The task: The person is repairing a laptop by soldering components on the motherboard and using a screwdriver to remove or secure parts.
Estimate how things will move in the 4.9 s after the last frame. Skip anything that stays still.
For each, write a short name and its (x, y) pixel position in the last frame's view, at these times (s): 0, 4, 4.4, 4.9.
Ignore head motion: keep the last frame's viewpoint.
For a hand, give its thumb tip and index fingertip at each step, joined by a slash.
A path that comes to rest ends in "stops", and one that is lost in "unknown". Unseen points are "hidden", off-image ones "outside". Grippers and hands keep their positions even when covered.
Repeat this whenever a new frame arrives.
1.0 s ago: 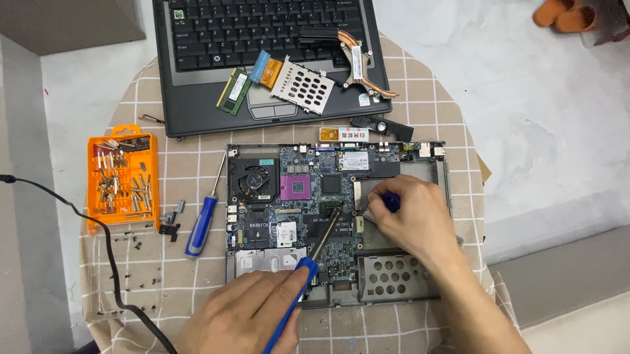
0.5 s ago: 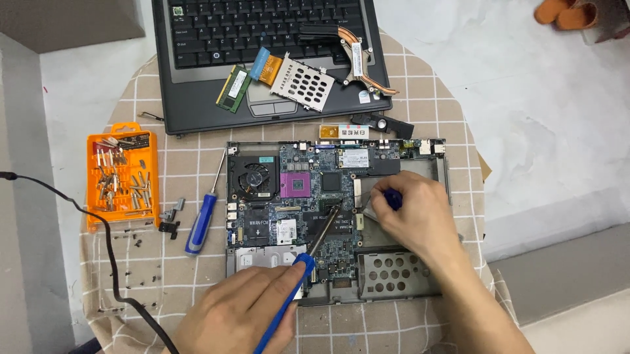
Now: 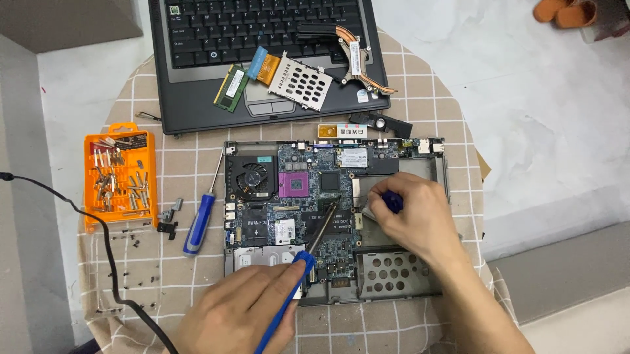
blue-handled soldering iron: (301, 265) outside (299, 353) (304, 335)
small dark blue solder wire spool: (393, 201) hidden hidden (392, 281)
left hand: (290, 306)/(301, 262) outside outside outside/(302, 342)
right hand: (380, 201)/(376, 197) (371, 284)/(368, 277) (367, 277)/(366, 270) (371, 274)/(368, 268)

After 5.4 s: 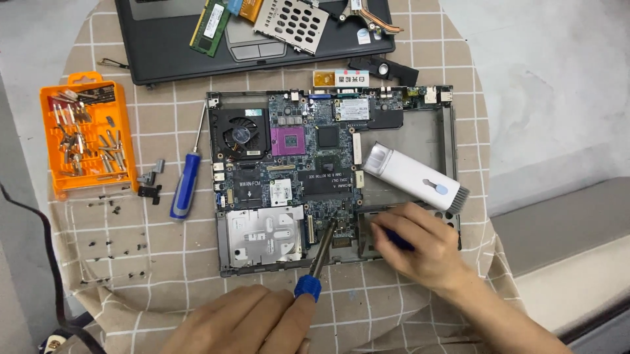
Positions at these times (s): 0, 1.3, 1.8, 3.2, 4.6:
small dark blue solder wire spool: (398, 239) (385, 243) stops
left hand: (307, 328)/(304, 303) (309, 331)/(316, 299) (311, 328)/(315, 296) (301, 324)/(313, 302) (301, 337)/(315, 289)

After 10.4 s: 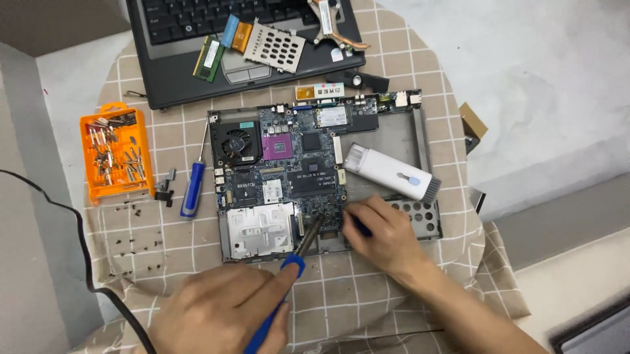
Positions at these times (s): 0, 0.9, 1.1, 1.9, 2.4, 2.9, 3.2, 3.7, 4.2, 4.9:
blue-handled soldering iron: (289, 269) (289, 266) (290, 263) (293, 265) (291, 267) (287, 273) (286, 274) (283, 278) (303, 287) (299, 290)
left hand: (278, 305)/(292, 271) (275, 303)/(289, 273) (279, 299)/(293, 265) (284, 302)/(296, 265) (283, 302)/(297, 267) (280, 312)/(295, 272) (280, 313)/(292, 271) (274, 305)/(288, 273) (302, 321)/(300, 300) (295, 333)/(302, 287)

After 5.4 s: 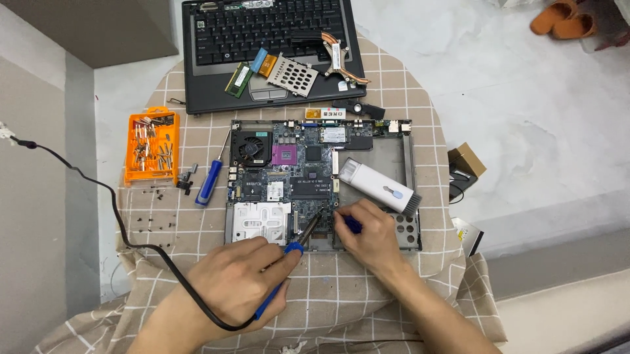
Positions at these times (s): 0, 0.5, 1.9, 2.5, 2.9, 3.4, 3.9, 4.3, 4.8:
blue-handled soldering iron: (290, 255) (291, 255) (291, 256) (289, 260) (289, 258) (287, 258) (287, 257) (287, 256) (272, 249)
left hand: (284, 287)/(293, 254) (282, 286)/(291, 256) (277, 291)/(290, 265) (275, 291)/(290, 261) (277, 290)/(288, 258) (273, 290)/(288, 258) (274, 286)/(287, 258) (275, 286)/(286, 258) (266, 263)/(278, 241)

